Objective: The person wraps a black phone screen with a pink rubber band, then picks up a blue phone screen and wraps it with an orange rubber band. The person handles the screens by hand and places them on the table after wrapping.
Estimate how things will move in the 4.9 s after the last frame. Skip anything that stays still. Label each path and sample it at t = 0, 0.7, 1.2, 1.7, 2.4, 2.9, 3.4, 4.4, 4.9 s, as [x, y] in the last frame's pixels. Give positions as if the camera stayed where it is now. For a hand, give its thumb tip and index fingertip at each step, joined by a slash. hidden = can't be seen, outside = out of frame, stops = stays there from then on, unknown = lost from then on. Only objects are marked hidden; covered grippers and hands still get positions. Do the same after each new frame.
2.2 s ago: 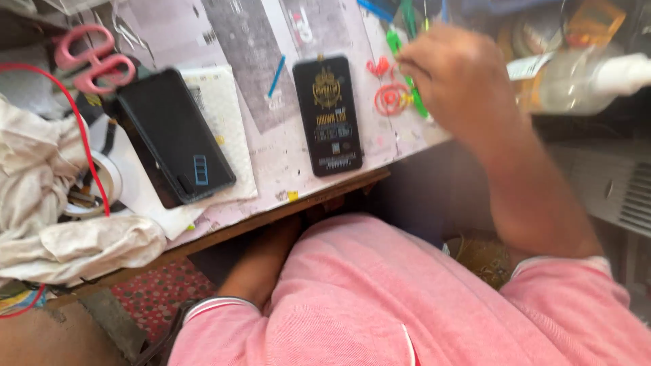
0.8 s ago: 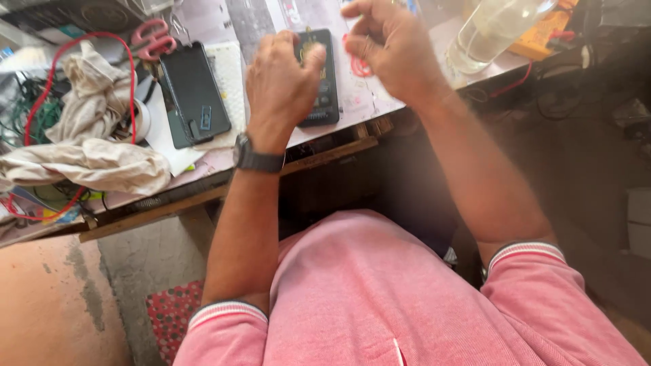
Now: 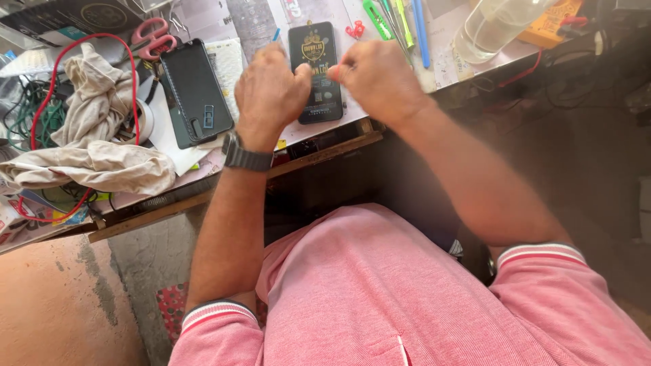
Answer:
blue phone with black Crown LCD screen: [315, 72] [297, 46] [325, 57] [302, 56] [307, 14] [307, 35] outside [318, 53] [319, 74]
orange rubber band: hidden hidden hidden [327, 51] [332, 43] [335, 36] [349, 13] [336, 35] [328, 59]
left hand: [311, 62]/[289, 54] [287, 36]/[280, 39] [313, 62]/[312, 61] [302, 28]/[299, 11] [288, 13]/outside [314, 66]/[317, 53] outside [316, 40]/[299, 13] [317, 68]/[314, 28]
right hand: [329, 66]/[342, 66] [339, 69]/[350, 54] [348, 22]/[328, 44] [314, 56]/[310, 46] [350, 18]/[338, 31] [329, 31]/[325, 43] [345, 15]/[333, 29] [329, 45]/[323, 31] [323, 72]/[321, 49]

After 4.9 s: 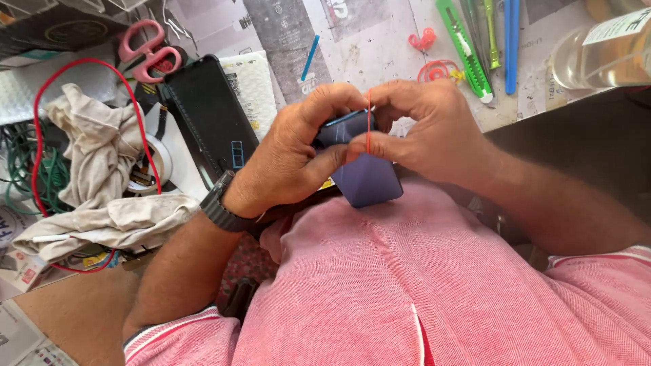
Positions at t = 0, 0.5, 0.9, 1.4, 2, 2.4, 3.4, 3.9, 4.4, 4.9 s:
blue phone with black Crown LCD screen: [359, 160] [335, 126] [341, 68] [341, 49] [350, 64] [335, 101] [357, 114] [359, 112] [357, 109] [370, 106]
orange rubber band: [368, 127] [378, 88] [390, 94] [392, 103] [404, 108] [402, 126] [435, 130] [434, 130] [429, 125] [412, 104]
left hand: [356, 148]/[357, 109] [325, 83]/[319, 79] [341, 117]/[339, 99] [327, 120]/[342, 98] [343, 121]/[348, 116] [342, 161]/[342, 146] [395, 139]/[400, 115] [403, 133]/[405, 112] [400, 130]/[397, 107] [374, 118]/[366, 91]
right hand: [362, 146]/[360, 112] [360, 107]/[359, 98] [381, 98]/[368, 94] [378, 112]/[373, 106] [395, 105]/[382, 106] [394, 123]/[378, 129] [397, 141]/[411, 117] [404, 142]/[418, 121] [399, 141]/[416, 118] [383, 124]/[400, 99]

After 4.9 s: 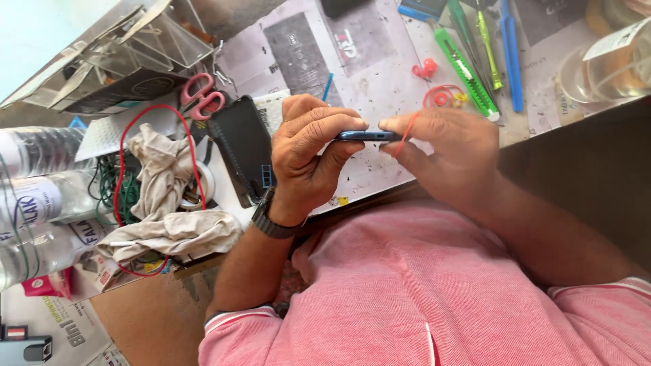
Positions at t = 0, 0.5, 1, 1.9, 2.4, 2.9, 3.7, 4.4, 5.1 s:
blue phone with black Crown LCD screen: [366, 135] [363, 144] [399, 159] [371, 143] [334, 116] [368, 128] [308, 145] [306, 150] [313, 159]
orange rubber band: [408, 132] [405, 135] [457, 140] [431, 161] [434, 113] [394, 125] [340, 179] [336, 185] [341, 179]
left hand: [368, 147]/[360, 123] [360, 160]/[351, 127] [397, 181]/[381, 158] [384, 179]/[378, 167] [258, 122]/[257, 106] [379, 199]/[385, 193] [256, 132]/[304, 94] [255, 135]/[315, 89] [255, 145]/[305, 121]
right hand: [382, 150]/[396, 128] [375, 150]/[388, 130] [456, 145]/[444, 141] [400, 161]/[407, 151] [410, 131]/[421, 102] [384, 126]/[379, 126] [330, 196]/[331, 160] [326, 204]/[329, 169] [331, 187]/[331, 173]

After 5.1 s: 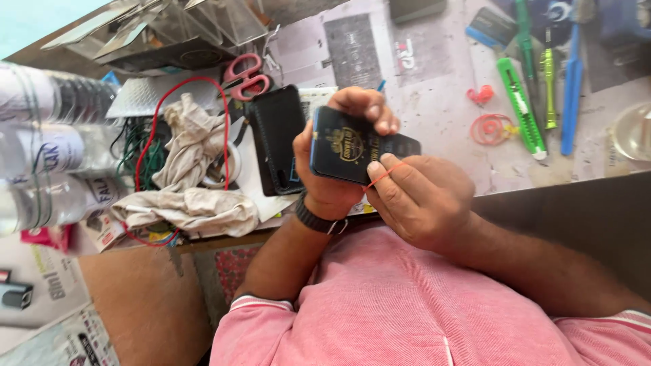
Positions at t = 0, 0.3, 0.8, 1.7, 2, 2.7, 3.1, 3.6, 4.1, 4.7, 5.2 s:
blue phone with black Crown LCD screen: [361, 149] [377, 139] [393, 147] [388, 114] [381, 115] [297, 63] [395, 161] [316, 105] [311, 149] [375, 169] [371, 153]
orange rubber band: [384, 175] [410, 156] [429, 138] [386, 97] [380, 93] [316, 37] hidden hidden hidden hidden hidden
left hand: [308, 125]/[362, 111] [343, 127]/[357, 88] [397, 127]/[391, 89] [381, 90]/[369, 50] [369, 82]/[351, 46] outside [399, 103]/[394, 59] [272, 37]/[300, 45] [273, 73]/[351, 66] [391, 137]/[402, 106] [375, 114]/[358, 106]
right hand: [370, 182]/[376, 167] [399, 162]/[409, 151] [411, 151]/[419, 118] [405, 139]/[403, 130] [407, 137]/[407, 139] [408, 216]/[421, 203] [459, 43]/[468, 51] [479, 66]/[496, 64] [505, 69]/[508, 67] [414, 177]/[410, 162] [439, 169]/[454, 161]

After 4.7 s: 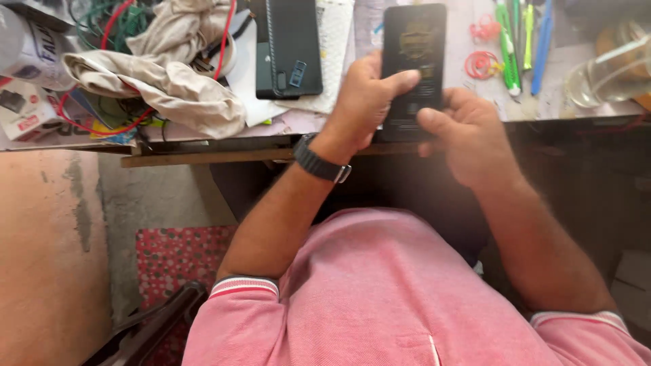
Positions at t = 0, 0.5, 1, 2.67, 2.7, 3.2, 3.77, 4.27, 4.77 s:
blue phone with black Crown LCD screen: [413, 73] [398, 78] [409, 65] stops
black phone case: [293, 43] [293, 43] [295, 23] [339, 23] stops
black Milake HD+ phone screen: [263, 73] [263, 73] [263, 73] [263, 73] [263, 73] [263, 73] [271, 52] [274, 61] [286, 57]
left hand: [418, 65]/[422, 50] [389, 65]/[371, 60] [350, 76]/[328, 65] [307, 87]/[272, 62] [324, 97]/[294, 66] [287, 83]/[254, 55] [282, 82]/[242, 38] [269, 81]/[240, 37] unknown
right hand: [430, 106]/[422, 100] [445, 111]/[458, 104] [433, 28]/[437, 21] unknown

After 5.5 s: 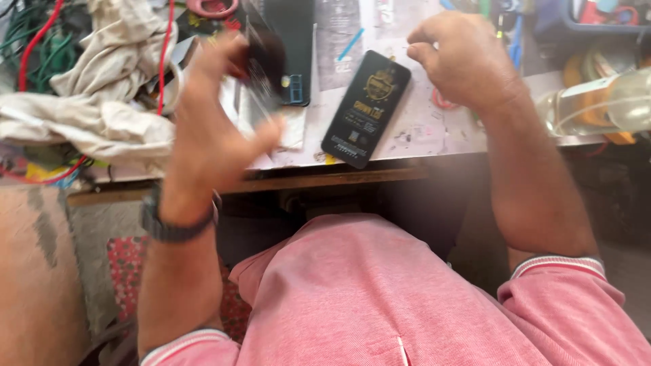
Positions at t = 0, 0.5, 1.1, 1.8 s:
black Milake HD+ phone screen: [259, 66] [321, 116] [310, 134] hidden
left hand: [273, 116]/[248, 51] [323, 148]/[297, 73] [311, 179]/[297, 106] [319, 210]/[296, 142]
right hand: [410, 46]/[412, 39] [371, 97]/[356, 113] [412, 72]/[426, 46] [415, 114]/[435, 91]

